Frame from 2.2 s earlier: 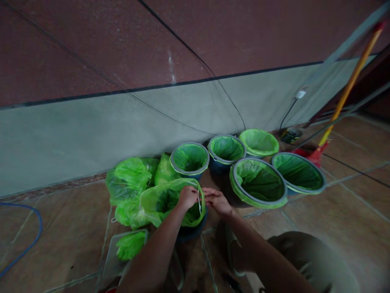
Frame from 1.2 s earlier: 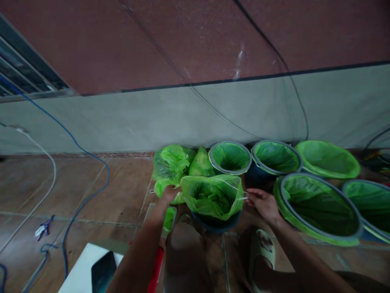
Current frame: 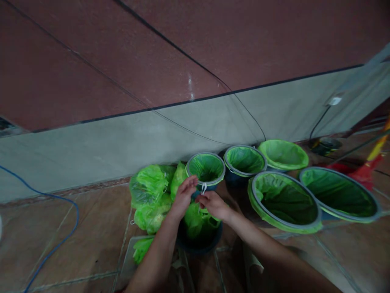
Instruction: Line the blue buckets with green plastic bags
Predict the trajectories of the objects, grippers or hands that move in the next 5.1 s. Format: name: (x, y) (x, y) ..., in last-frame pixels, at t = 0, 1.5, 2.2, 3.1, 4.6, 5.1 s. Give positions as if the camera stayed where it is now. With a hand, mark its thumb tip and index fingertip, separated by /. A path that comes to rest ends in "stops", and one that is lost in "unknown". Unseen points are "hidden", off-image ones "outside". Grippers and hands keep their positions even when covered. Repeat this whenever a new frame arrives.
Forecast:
left hand: (197, 190)/(202, 183) (215, 206)/(214, 213) (205, 207)/(207, 207) (202, 198)/(207, 196) (205, 196)/(203, 199) (202, 202)/(202, 201)
right hand: (195, 198)/(198, 205) (206, 184)/(208, 194) (211, 199)/(209, 204) (205, 197)/(203, 199) (203, 197)/(205, 202) (206, 206)/(208, 211)

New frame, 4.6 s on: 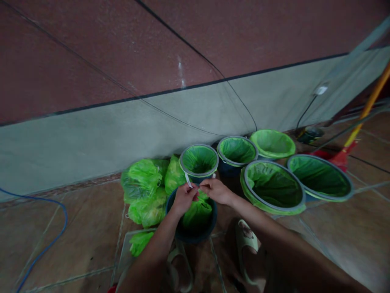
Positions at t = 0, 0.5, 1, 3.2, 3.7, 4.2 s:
filled green drawstring bag: (197, 212) (196, 212) (199, 212) (178, 221) (135, 217) (130, 177)
left hand: (200, 188)/(198, 191) (196, 193)/(196, 192) (198, 193)/(198, 188) (191, 197)/(192, 202) (146, 183)/(145, 180) (97, 192)/(97, 189)
right hand: (197, 188)/(200, 193) (200, 197)/(203, 202) (201, 195)/(198, 199) (191, 200)/(190, 184) (181, 177)/(178, 173) (158, 180)/(159, 171)

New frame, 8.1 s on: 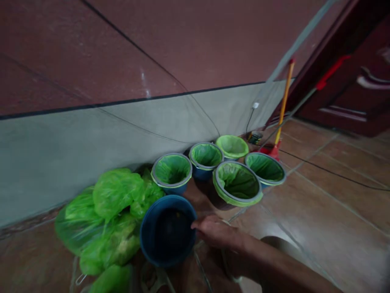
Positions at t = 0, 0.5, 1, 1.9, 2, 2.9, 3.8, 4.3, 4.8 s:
empty green plastic bag: hidden (129, 224) (195, 203) (212, 201) (212, 201) (192, 209) (189, 214) (187, 219) (180, 220)
blue bucket: (169, 231) (178, 233) (178, 244) stops
right hand: (198, 234)/(193, 232) (197, 213)/(192, 206) (203, 202)/(199, 192) (224, 187)/(225, 189) (222, 189)/(224, 192) (230, 187)/(232, 190) (208, 199)/(208, 199) (225, 191)/(219, 184) (231, 183)/(226, 180)

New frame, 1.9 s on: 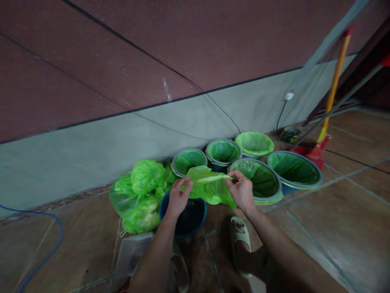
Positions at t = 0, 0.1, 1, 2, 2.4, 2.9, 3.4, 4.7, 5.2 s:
empty green plastic bag: (208, 185) (209, 185) (192, 188) (191, 193) (188, 196) (184, 195) (192, 162) (189, 235) (189, 229)
left hand: (190, 184)/(189, 179) (203, 192)/(203, 185) (166, 183)/(164, 173) (170, 177)/(169, 174) (150, 180)/(149, 176) (138, 186)/(139, 181) (118, 198)/(120, 193) unknown
right hand: (225, 177)/(228, 180) (223, 179)/(226, 182) (234, 179)/(235, 181) (213, 188)/(213, 189) (231, 183)/(227, 177) (238, 177)/(234, 174) (256, 208)/(240, 197) (196, 194)/(198, 188) (202, 186)/(202, 182)

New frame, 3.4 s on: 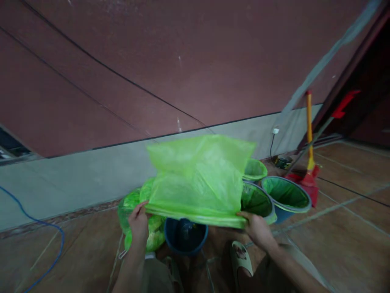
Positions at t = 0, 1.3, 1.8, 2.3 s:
empty green plastic bag: (198, 179) (192, 246) (192, 242) (185, 212)
right hand: (249, 220)/(236, 212) (200, 208)/(201, 204) (205, 203)/(205, 200) (221, 191)/(218, 187)

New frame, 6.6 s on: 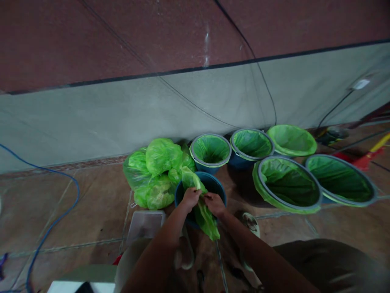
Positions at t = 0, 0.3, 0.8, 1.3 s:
left hand: (202, 190)/(202, 196) (178, 191)/(179, 193) (178, 196)/(179, 181) (180, 195)/(184, 188)
right hand: (203, 198)/(202, 201) (226, 189)/(224, 193) (222, 196)/(222, 185) (213, 188)/(213, 191)

